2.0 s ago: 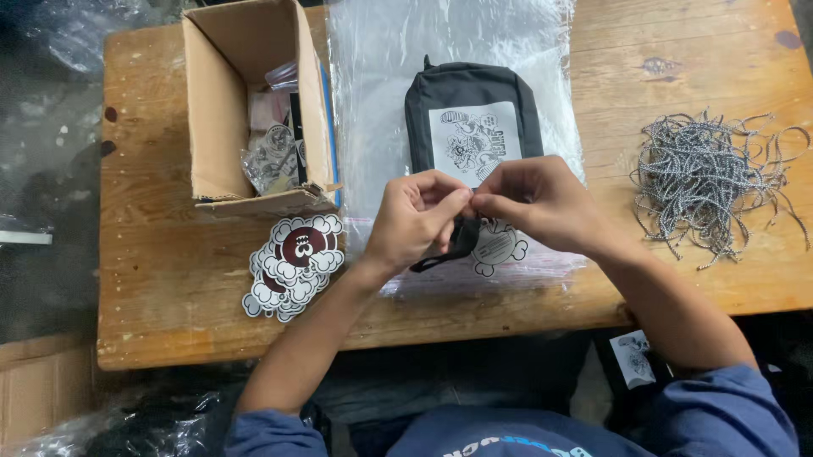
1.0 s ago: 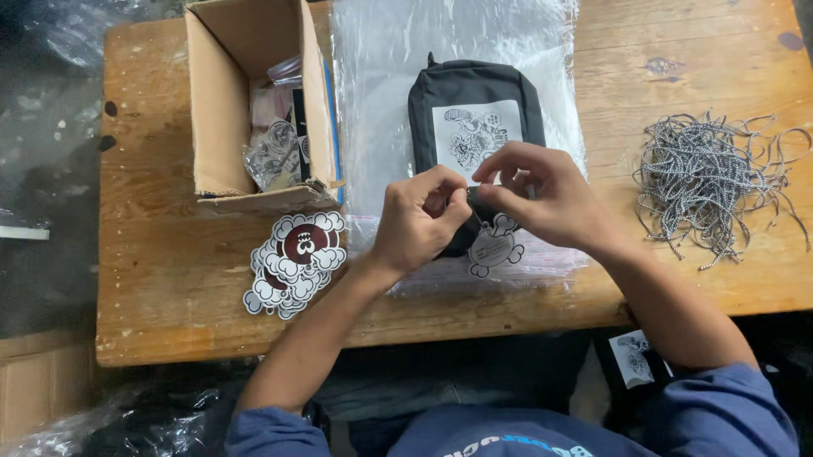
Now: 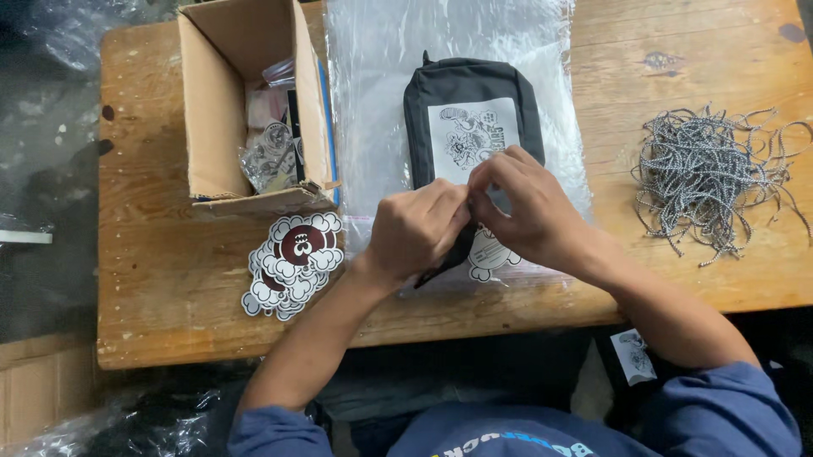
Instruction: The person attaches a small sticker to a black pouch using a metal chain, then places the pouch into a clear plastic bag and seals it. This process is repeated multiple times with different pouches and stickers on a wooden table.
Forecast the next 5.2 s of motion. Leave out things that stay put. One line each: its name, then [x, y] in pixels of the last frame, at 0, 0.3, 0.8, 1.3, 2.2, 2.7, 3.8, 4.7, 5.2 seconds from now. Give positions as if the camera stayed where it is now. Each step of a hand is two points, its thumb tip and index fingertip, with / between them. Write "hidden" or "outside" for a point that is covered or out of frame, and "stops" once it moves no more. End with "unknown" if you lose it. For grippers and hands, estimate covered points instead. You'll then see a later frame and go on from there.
skull-and-crossbones tag: [492, 253] [490, 250] [490, 249] [494, 247] [501, 242] [516, 184] [463, 155] [486, 142] [469, 160]
short metal ball chain: hidden hidden hidden [484, 212] [476, 202] [477, 205] [469, 204] [481, 196] [471, 210]
left hand: [467, 194]/[461, 202] [462, 196]/[467, 204] [466, 190]/[469, 192] [464, 191]/[469, 194] [455, 193]/[458, 195] [443, 182]/[448, 182] [435, 180]/[430, 164] [450, 174]/[424, 152] [442, 171]/[449, 154]
right hand: [481, 191]/[479, 192] [467, 196]/[469, 193] [471, 192]/[469, 190] [484, 183]/[478, 186] [503, 221]/[508, 213] [498, 183]/[491, 179] [499, 171]/[497, 181] [494, 154]/[510, 150] [492, 160]/[500, 145]

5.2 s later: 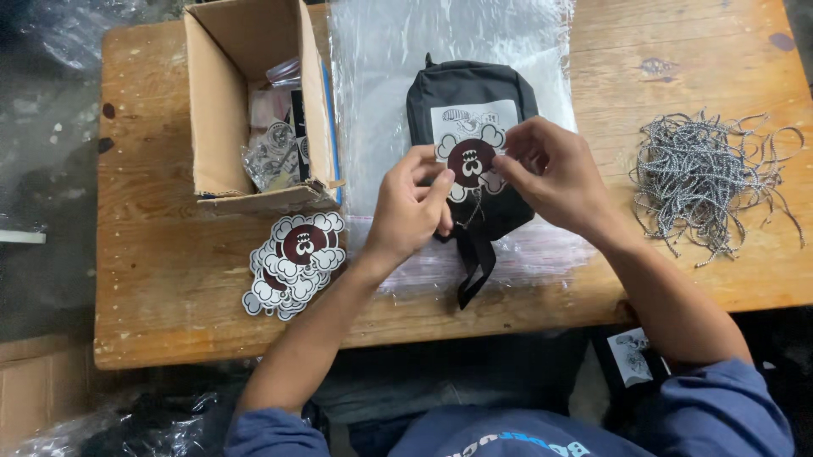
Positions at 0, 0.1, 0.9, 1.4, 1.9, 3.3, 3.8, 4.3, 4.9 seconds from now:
black pouch with white printed label: [473, 147] [473, 147] [477, 155] [558, 224] [593, 267] [511, 151] [493, 131] stops
skull-and-crossbones tag: [471, 161] [475, 156] [470, 154] [552, 247] [592, 283] [502, 148] [483, 133] [485, 152] [485, 152]
short metal ball chain: [474, 211] [475, 204] [482, 214] [574, 313] [630, 342] [518, 205] [493, 174] [499, 196] hidden
clear plastic bag: [457, 133] [457, 133] [457, 133] [457, 133] [456, 141] [509, 163] [470, 146] [463, 132] [463, 132]
left hand: [445, 171]/[452, 156] [444, 166]/[424, 134] [463, 156]/[445, 146] [481, 221]/[452, 234] [434, 219]/[430, 199] [500, 271]/[515, 276] [435, 323]/[448, 287] [400, 334]/[394, 299] [411, 249]/[416, 235]
right hand: [494, 162]/[502, 147] [500, 155]/[507, 140] [568, 152]/[589, 108] [601, 290]/[602, 261] [632, 312]/[649, 292] [529, 192]/[536, 167] [520, 199]/[521, 199] [554, 323]/[563, 297] [485, 202]/[497, 187]

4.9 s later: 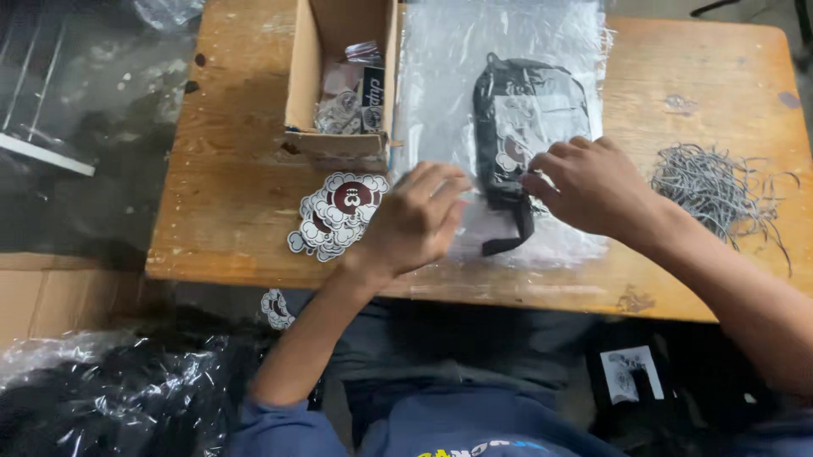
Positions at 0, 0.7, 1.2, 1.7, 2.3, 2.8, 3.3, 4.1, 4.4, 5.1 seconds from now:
small square packet: hidden hidden hidden [328, 63] [508, 113] [565, 297] [564, 159] hidden hidden hidden
left hand: [460, 201]/[468, 188] [381, 209]/[365, 162] [382, 204]/[365, 158] [399, 201]/[377, 155] [433, 198]/[430, 168] [488, 246]/[497, 230] [538, 226]/[528, 221] [409, 259]/[443, 251] [434, 260]/[439, 256] [431, 191]/[426, 182]
right hand: [523, 180]/[534, 172] [344, 81]/[344, 76] [344, 71]/[329, 63] [362, 49]/[349, 55] [530, 135]/[522, 113] [583, 329]/[580, 307] [519, 220]/[546, 168] [639, 282]/[629, 268] [622, 270]/[615, 264] [606, 179]/[604, 189]

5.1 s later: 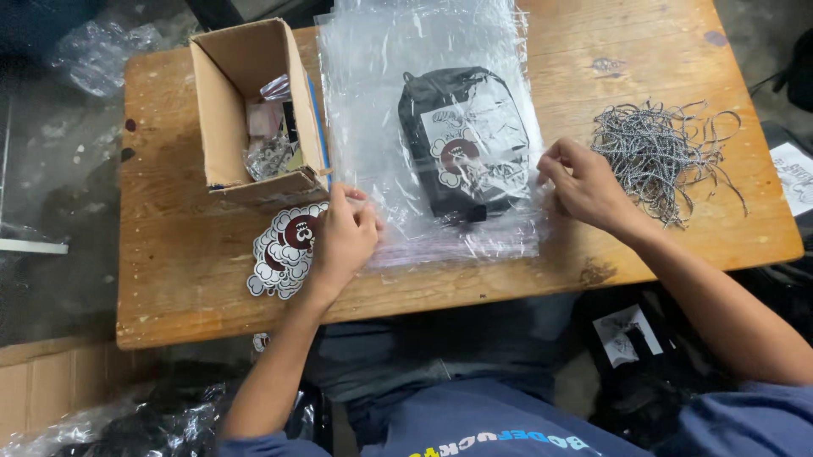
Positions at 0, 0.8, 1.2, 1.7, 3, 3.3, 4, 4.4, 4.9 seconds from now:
black pouch with white printed label: [464, 140] [464, 140] [482, 86] [338, 342] outside [264, 432] stops
clear plastic bag: [434, 127] [428, 129] [436, 83] [286, 368] outside [248, 438] stops
black pouch with white printed label: [626, 338] [626, 338] [626, 338] [626, 338] [626, 338] [626, 338] [645, 341] [632, 339] [796, 385]
left hand: [368, 208]/[361, 200] [432, 218]/[444, 199] [350, 196]/[352, 179] [250, 398]/[224, 389] outside [306, 421]/[307, 427] [643, 342]/[633, 311] [628, 314]/[625, 294] [771, 364]/[788, 273]
right hand: [537, 159]/[540, 169] [492, 215]/[491, 180] [523, 111]/[548, 89] [392, 323]/[369, 288] [251, 430]/[247, 421] [397, 350]/[395, 349] [681, 350]/[690, 344] [653, 325]/[674, 317] outside

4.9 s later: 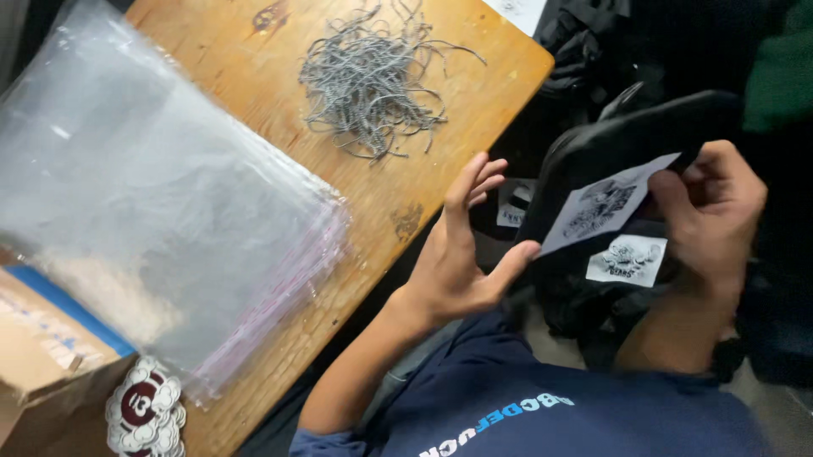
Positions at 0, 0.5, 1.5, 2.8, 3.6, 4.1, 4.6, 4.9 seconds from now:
black pouch with white printed label: [610, 197] [205, 231] [162, 216] stops
left hand: [532, 247]/[479, 159] [141, 307]/[104, 272] [132, 292]/[105, 269] [196, 337]/[186, 313] outside outside outside [57, 331]/[70, 313]
right hand: [653, 172]/[669, 159] [231, 207]/[245, 178] [289, 107]/[289, 100] [290, 58]/[284, 48] [123, 420]/[129, 424] [158, 434]/[126, 427] [45, 440]/[72, 432] [32, 281]/[26, 299]

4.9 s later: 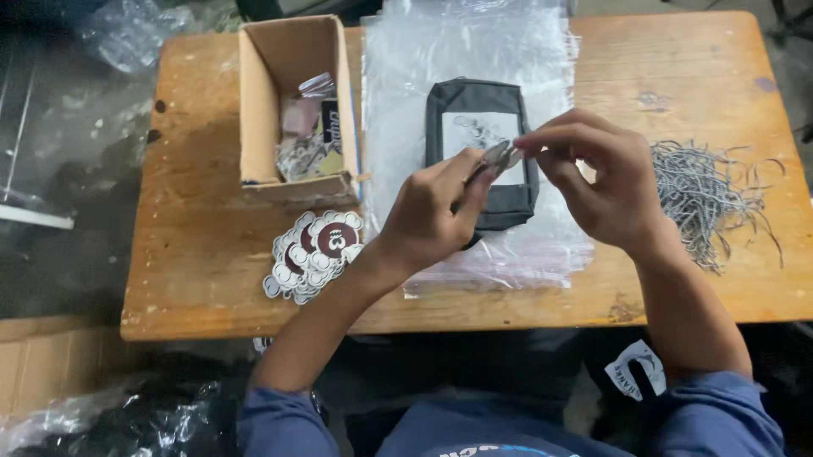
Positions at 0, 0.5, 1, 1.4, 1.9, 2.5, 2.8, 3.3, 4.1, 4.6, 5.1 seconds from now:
short metal ball chain: [521, 149] [509, 156] [503, 167] [501, 168] [495, 177] [508, 175] [498, 165] [521, 160] [505, 156] [487, 189] [488, 150]
skull-and-crossbones tag: [495, 159] [493, 160] [486, 166] [485, 167] [485, 171] [490, 177] [490, 174] [481, 173] [476, 171] [478, 163] [454, 152]
left hand: [491, 176]/[497, 172] [488, 170]/[493, 165] [485, 173]/[491, 165] [486, 174]/[490, 169] [489, 179]/[491, 172] [487, 186]/[491, 175] [478, 182]/[488, 170] [474, 185]/[490, 170] [465, 188]/[462, 173] [462, 173]/[460, 170] [454, 154]/[454, 147]
right hand: [539, 143]/[515, 146] [518, 170]/[512, 162] [512, 172]/[512, 178] [516, 172]/[515, 179] [506, 180]/[502, 182] [506, 176]/[504, 174] [505, 180]/[490, 164] [544, 148]/[535, 142] [538, 158]/[529, 151] [511, 157]/[505, 155] [520, 167]/[510, 165]

